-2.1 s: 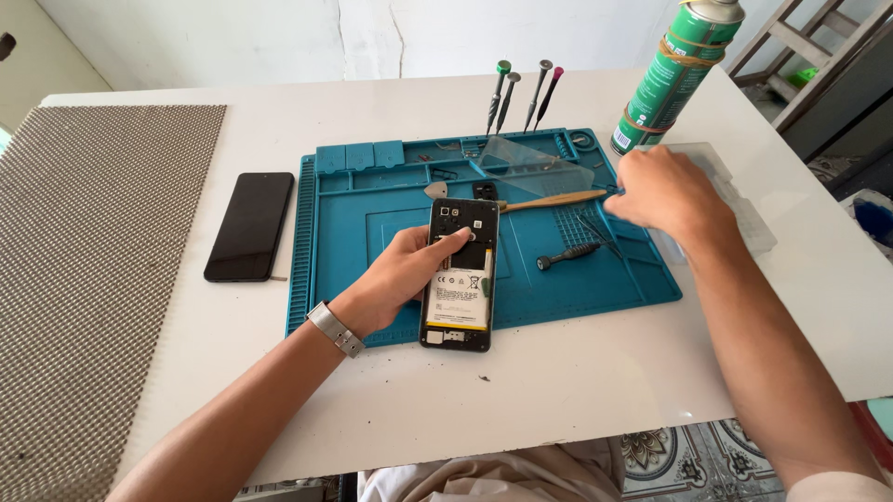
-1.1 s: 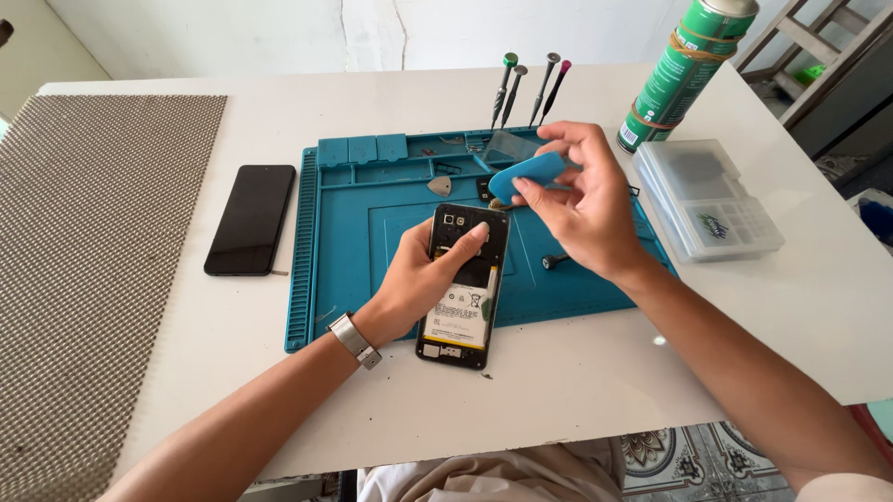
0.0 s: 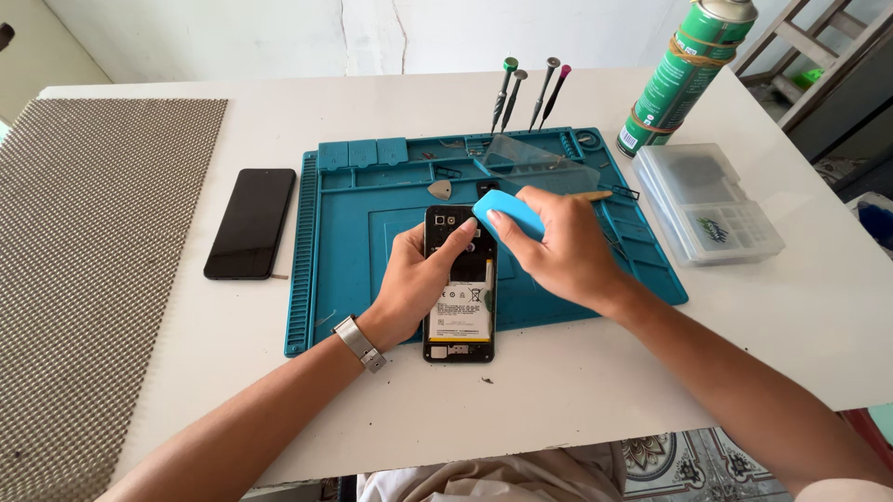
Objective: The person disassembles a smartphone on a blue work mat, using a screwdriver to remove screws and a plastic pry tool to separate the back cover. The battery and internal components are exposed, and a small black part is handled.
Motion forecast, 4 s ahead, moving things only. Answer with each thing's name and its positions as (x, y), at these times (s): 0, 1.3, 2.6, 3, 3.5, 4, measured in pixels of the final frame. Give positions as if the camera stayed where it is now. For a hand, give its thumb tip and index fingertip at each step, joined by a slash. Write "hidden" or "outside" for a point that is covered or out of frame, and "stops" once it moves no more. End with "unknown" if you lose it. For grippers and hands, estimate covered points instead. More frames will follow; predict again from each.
blue plastic pry tool: (509, 215) (528, 182) (493, 228) (484, 225) (557, 183) hidden
left hand: (470, 229)/(474, 244) (475, 239)/(478, 253) (471, 239)/(469, 253) (469, 241)/(470, 253) (480, 245)/(475, 261) (479, 242)/(474, 258)
right hand: (495, 217)/(514, 234) (515, 196)/(523, 154) (493, 236)/(491, 225) (485, 232)/(481, 222) (549, 186)/(553, 179) (556, 207)/(562, 186)

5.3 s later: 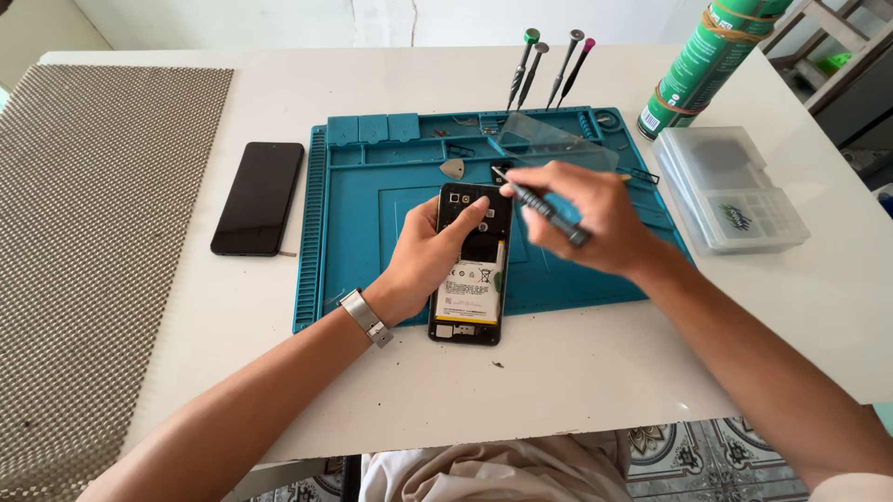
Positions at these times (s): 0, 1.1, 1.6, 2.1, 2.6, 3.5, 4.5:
opened smartphone with exposed battery: (470, 264) (464, 265) (467, 263) (467, 264) (467, 269) (469, 290) (472, 269)
black precision screwdriver: (544, 209) (530, 231) (541, 232) (542, 233) (541, 231) (537, 230) (530, 237)
left hand: (483, 205)/(484, 218) (478, 204)/(482, 217) (479, 200)/(480, 216) (480, 204)/(481, 220) (483, 212)/(485, 227) (501, 239)/(498, 249) (490, 211)/(491, 221)
right hand: (526, 211)/(512, 182) (504, 225)/(497, 202) (510, 225)/(508, 210) (510, 227)/(508, 212) (508, 225)/(502, 213) (507, 234)/(495, 218) (511, 223)/(513, 215)

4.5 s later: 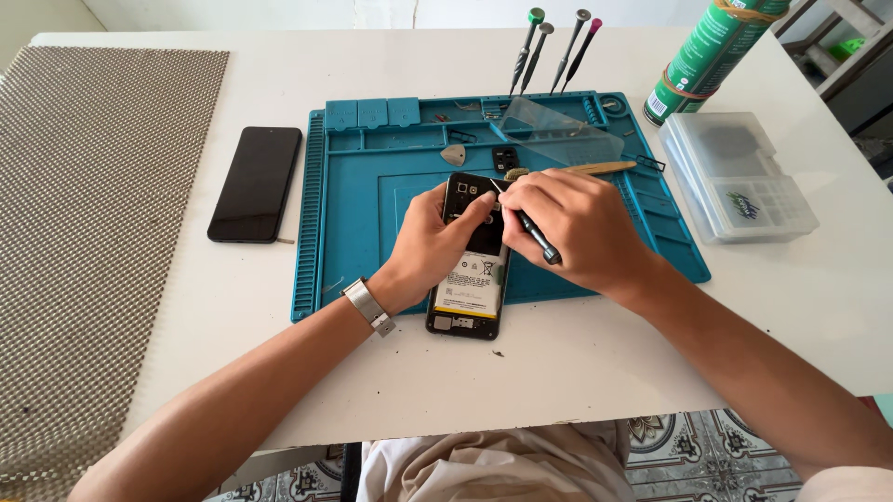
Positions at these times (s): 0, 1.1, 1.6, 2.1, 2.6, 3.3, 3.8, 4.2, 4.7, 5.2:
opened smartphone with exposed battery: (470, 258) (464, 246) (463, 247) (461, 242) (462, 242) (445, 213) (441, 204) (443, 206) stops
black precision screwdriver: (529, 226) (544, 215) (553, 220) (555, 222) (556, 216) (544, 225) (533, 241) (523, 246) (532, 247) (520, 255)
left hand: (489, 199)/(489, 209) (478, 193)/(479, 186) (479, 191)/(477, 185) (477, 190)/(473, 177) (477, 192)/(473, 177) (454, 168)/(448, 151) (449, 159)/(445, 143) (454, 163)/(447, 148) (463, 171)/(460, 153) (364, 150)/(488, 160)
right hand: (510, 211)/(513, 203) (513, 208)/(527, 203) (516, 195)/(535, 220) (521, 199)/(533, 228) (524, 191)/(539, 218) (509, 211)/(520, 229) (497, 230)/(511, 245) (489, 237)/(508, 258) (495, 243)/(521, 261) (484, 261)/(502, 277)

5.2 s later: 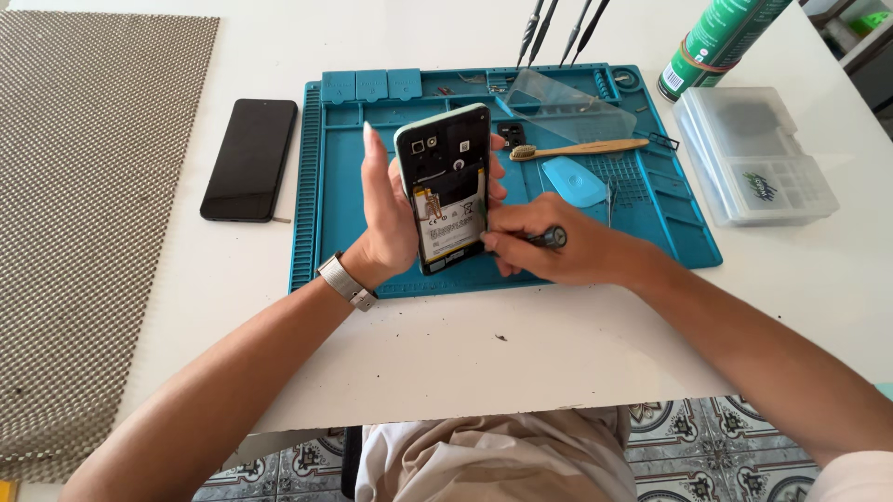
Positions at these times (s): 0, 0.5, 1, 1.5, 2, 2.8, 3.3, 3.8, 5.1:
opened smartphone with exposed battery: (448, 192) (442, 192) (442, 192) (443, 192) (442, 192) (438, 190) (449, 202) (467, 223) (466, 228)
black precision screwdriver: (527, 240) (516, 250) (512, 259) (500, 269) (503, 266) (488, 281) (479, 247) (474, 235) (488, 250)
left hand: (364, 125)/(496, 138) (373, 127)/(490, 144) (375, 126)/(489, 145) (372, 123)/(489, 145) (373, 122)/(490, 144) (370, 119)/(487, 140) (380, 131)/(494, 143) (396, 154)/(516, 170) (401, 154)/(514, 176)
right hand: (489, 246)/(508, 263) (475, 269)/(485, 275) (472, 273)/(486, 279) (461, 283)/(482, 286) (462, 279)/(487, 284) (455, 299)/(461, 296) (473, 261)/(453, 219) (468, 247)/(454, 195) (482, 254)/(453, 214)

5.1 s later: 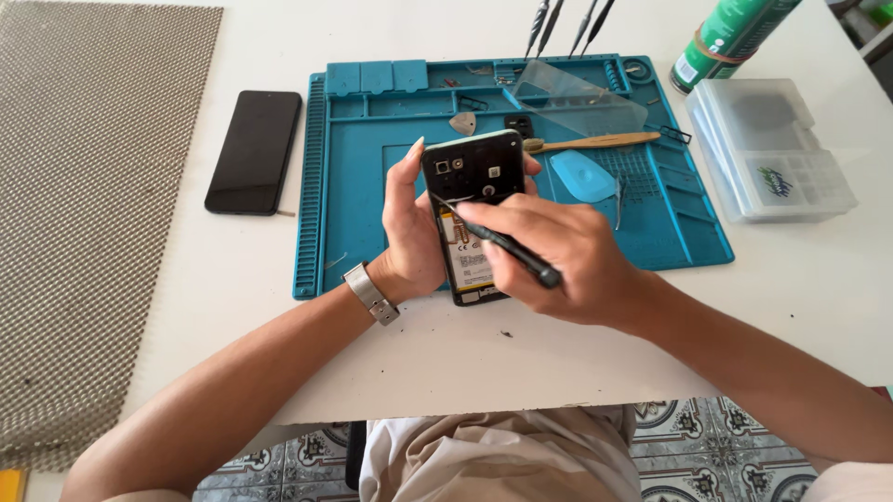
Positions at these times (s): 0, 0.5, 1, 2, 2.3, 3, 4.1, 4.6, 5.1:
opened smartphone with exposed battery: (479, 220) (475, 209) (469, 205) (463, 202) (464, 204) (466, 204) (467, 204) (431, 171) (423, 159)
black precision screwdriver: (502, 243) (510, 261) (509, 268) (507, 278) (507, 280) (504, 281) (499, 283) (541, 232) (532, 208)
left hand: (414, 142)/(529, 167) (410, 128)/(527, 153) (404, 125)/(520, 144) (397, 122)/(510, 140) (400, 122)/(512, 142) (400, 120)/(514, 142) (405, 117)/(514, 142) (336, 94)/(463, 96) (337, 92)/(456, 90)
right hand: (496, 247)/(467, 206) (499, 264)/(471, 241) (490, 263)/(465, 251) (489, 273)/(468, 273) (488, 276)/(469, 273) (490, 272)/(470, 280) (486, 277)/(470, 282) (535, 221)/(509, 239) (528, 200)/(504, 213)

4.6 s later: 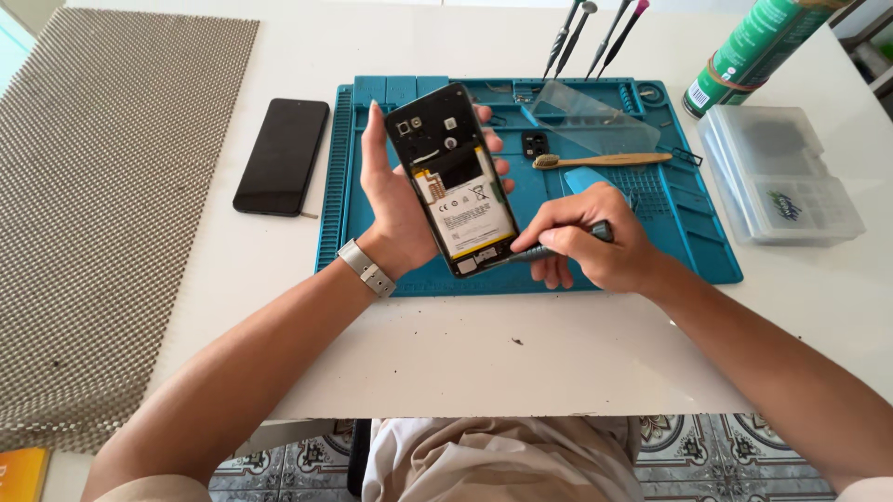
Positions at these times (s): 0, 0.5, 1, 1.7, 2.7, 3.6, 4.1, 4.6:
opened smartphone with exposed battery: (452, 181) (444, 170) (452, 168) (456, 167) (462, 174) (513, 183) (474, 215) (497, 223)
black precision screwdriver: (555, 244) (547, 221) (530, 228) (516, 235) (557, 194) stops
left hand: (367, 105)/(485, 112) (368, 104)/(478, 106) (383, 106)/(502, 127) (385, 103)/(504, 135) (399, 103)/(500, 124) (496, 190)/(492, 120) (411, 247)/(424, 173) (437, 260)/(446, 185)
right hand: (550, 233)/(524, 249) (543, 213)/(518, 225) (519, 224)/(501, 231) (505, 230)/(485, 238) (535, 218)/(524, 191) (602, 146)/(624, 111) (599, 150)/(632, 107) (651, 102)/(646, 87)

